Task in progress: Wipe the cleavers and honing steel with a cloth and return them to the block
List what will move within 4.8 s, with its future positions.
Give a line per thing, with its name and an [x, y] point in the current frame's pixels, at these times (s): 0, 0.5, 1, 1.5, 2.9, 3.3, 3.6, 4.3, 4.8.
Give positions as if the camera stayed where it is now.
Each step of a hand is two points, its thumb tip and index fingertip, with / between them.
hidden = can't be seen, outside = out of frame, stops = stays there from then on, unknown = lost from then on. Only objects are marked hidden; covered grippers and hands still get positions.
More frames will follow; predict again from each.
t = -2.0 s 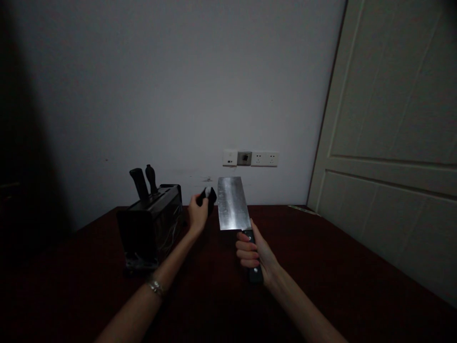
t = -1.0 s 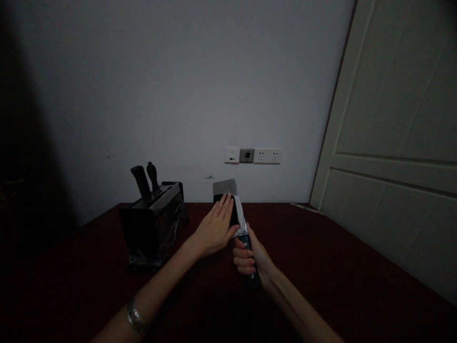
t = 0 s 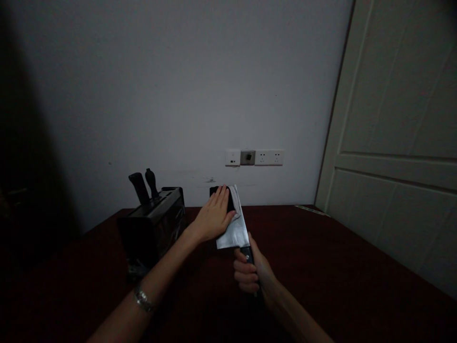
steel cleaver with black handle: [233, 232] [232, 234] [230, 236] [229, 238] [224, 245] [222, 249] [225, 247] stops
folded black and white cloth: [225, 203] [228, 201] [228, 201] [228, 203] [223, 206] [217, 201] [223, 204] [220, 202] [215, 203]
left hand: [235, 213]/[230, 192] [237, 210]/[231, 190] [239, 214]/[234, 185] [236, 219]/[235, 192] [236, 219]/[231, 190] [229, 212]/[224, 184] [236, 219]/[231, 189] [233, 215]/[227, 185] [228, 216]/[222, 182]
right hand: [245, 232]/[246, 261] [245, 235]/[245, 262] [245, 240]/[244, 270] [243, 239]/[240, 269] [238, 244]/[237, 281] [236, 246]/[232, 279] [239, 244]/[236, 284] [239, 250]/[235, 286] [244, 248]/[240, 289]

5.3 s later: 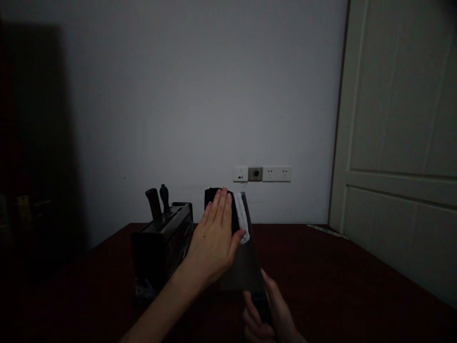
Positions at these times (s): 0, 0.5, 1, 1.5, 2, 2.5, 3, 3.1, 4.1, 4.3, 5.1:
steel cleaver with black handle: [241, 268] [242, 267] [242, 260] [251, 255] [246, 261] [244, 260] [251, 255] [246, 259] [249, 256] [247, 262] [242, 266]
folded black and white cloth: [227, 215] [232, 223] [241, 248] [251, 235] [237, 216] [237, 215] [241, 236] [232, 218] [255, 242] [242, 228] [225, 221]
left hand: [239, 228]/[233, 194] [244, 238]/[238, 204] [256, 273]/[254, 230] [263, 253]/[259, 216] [250, 228]/[243, 200] [250, 228]/[245, 202] [250, 250]/[249, 219] [244, 233]/[241, 207] [269, 270]/[270, 232] [250, 249]/[253, 215] [243, 240]/[243, 216]
right hand: [259, 271]/[257, 320] [259, 271]/[258, 318] [264, 268]/[265, 315] [270, 267]/[268, 308] [262, 267]/[264, 306] [262, 266]/[262, 302] [267, 262]/[270, 296] [264, 264]/[267, 300] [268, 268]/[268, 304] [263, 267]/[265, 306] [260, 271]/[259, 318]

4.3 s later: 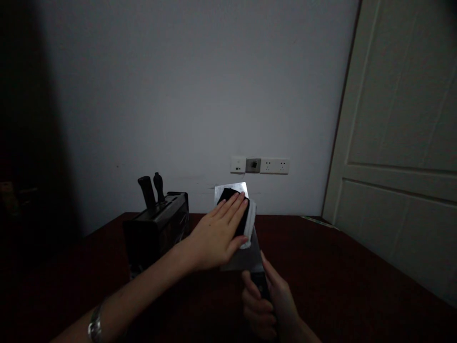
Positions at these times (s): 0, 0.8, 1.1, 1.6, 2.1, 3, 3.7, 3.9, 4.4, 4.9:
steel cleaver with black handle: [241, 251] [236, 255] [241, 251] [238, 254] [240, 252] [242, 249] [246, 241] [240, 249] [247, 240] [242, 248]
folded black and white cloth: [237, 217] [220, 210] [230, 219] [228, 219] [241, 238] [230, 227] [249, 244] [239, 221] [248, 238] [233, 204]
left hand: [245, 238]/[249, 204] [238, 228]/[239, 204] [254, 244]/[250, 214] [255, 253]/[247, 210] [269, 289]/[264, 227] [256, 260]/[251, 215] [280, 302]/[275, 237] [266, 253]/[259, 210] [275, 279]/[269, 227] [255, 224]/[248, 194]
right hand: [257, 256]/[257, 292] [254, 259]/[251, 304] [258, 255]/[254, 297] [256, 258]/[252, 299] unknown

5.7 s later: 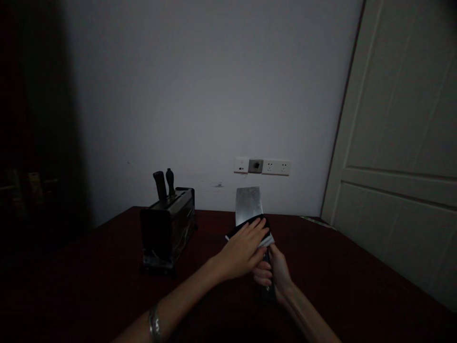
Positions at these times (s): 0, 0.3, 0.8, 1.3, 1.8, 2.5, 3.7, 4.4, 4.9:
steel cleaver with black handle: [252, 232] [245, 235] [256, 229] [257, 228] [254, 229] [252, 224] [245, 225] [240, 224] [220, 215]
folded black and white cloth: [252, 233] [243, 231] [211, 233] [232, 281] [228, 284] stops
left hand: [266, 249]/[271, 229] [253, 238]/[261, 227] [215, 225]/[218, 218] [235, 251]/[241, 261] [215, 237]/[220, 253] [221, 230]/[240, 249] unknown
right hand: [263, 237]/[263, 260] [257, 239]/[255, 262] [267, 232]/[264, 253] [270, 231]/[263, 251] [266, 232]/[259, 252] [259, 227]/[251, 242] [254, 234]/[238, 246] [250, 234]/[232, 245] [241, 255]/[239, 248]

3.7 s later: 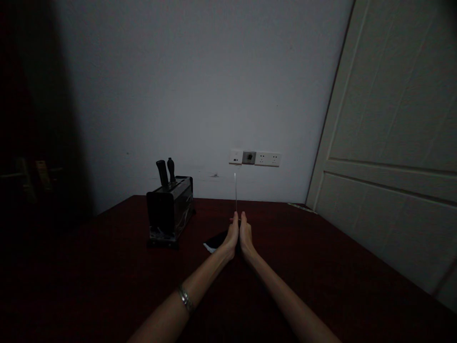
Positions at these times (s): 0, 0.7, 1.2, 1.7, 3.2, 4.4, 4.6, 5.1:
steel cleaver with black handle: [236, 206] [232, 205] [216, 198] [219, 199] [224, 206] [224, 204] [221, 200] [225, 203]
folded black and white cloth: [219, 241] [219, 241] [219, 241] [220, 247] [229, 189] [225, 184] [222, 189] [227, 181]
right hand: [243, 213]/[231, 223] [241, 212]/[226, 222] [233, 230]/[231, 225] [227, 244]/[224, 234] [232, 201]/[219, 189] [215, 186]/[217, 177] [215, 189]/[212, 182] [221, 186]/[220, 174]

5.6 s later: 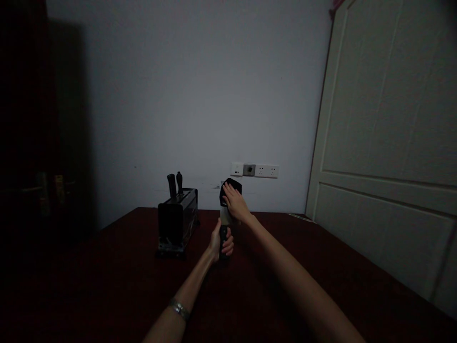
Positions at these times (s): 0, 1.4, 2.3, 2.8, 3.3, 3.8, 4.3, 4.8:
folded black and white cloth: [231, 192] [227, 193] [235, 201] [238, 187] [233, 195] [226, 212] [222, 212] [234, 193]
right hand: [224, 197]/[222, 186] [223, 197]/[219, 186] [230, 209]/[225, 197] [233, 193]/[228, 182] [229, 201]/[222, 189] [221, 222]/[213, 209] [219, 223]/[211, 209] [228, 200]/[223, 189]

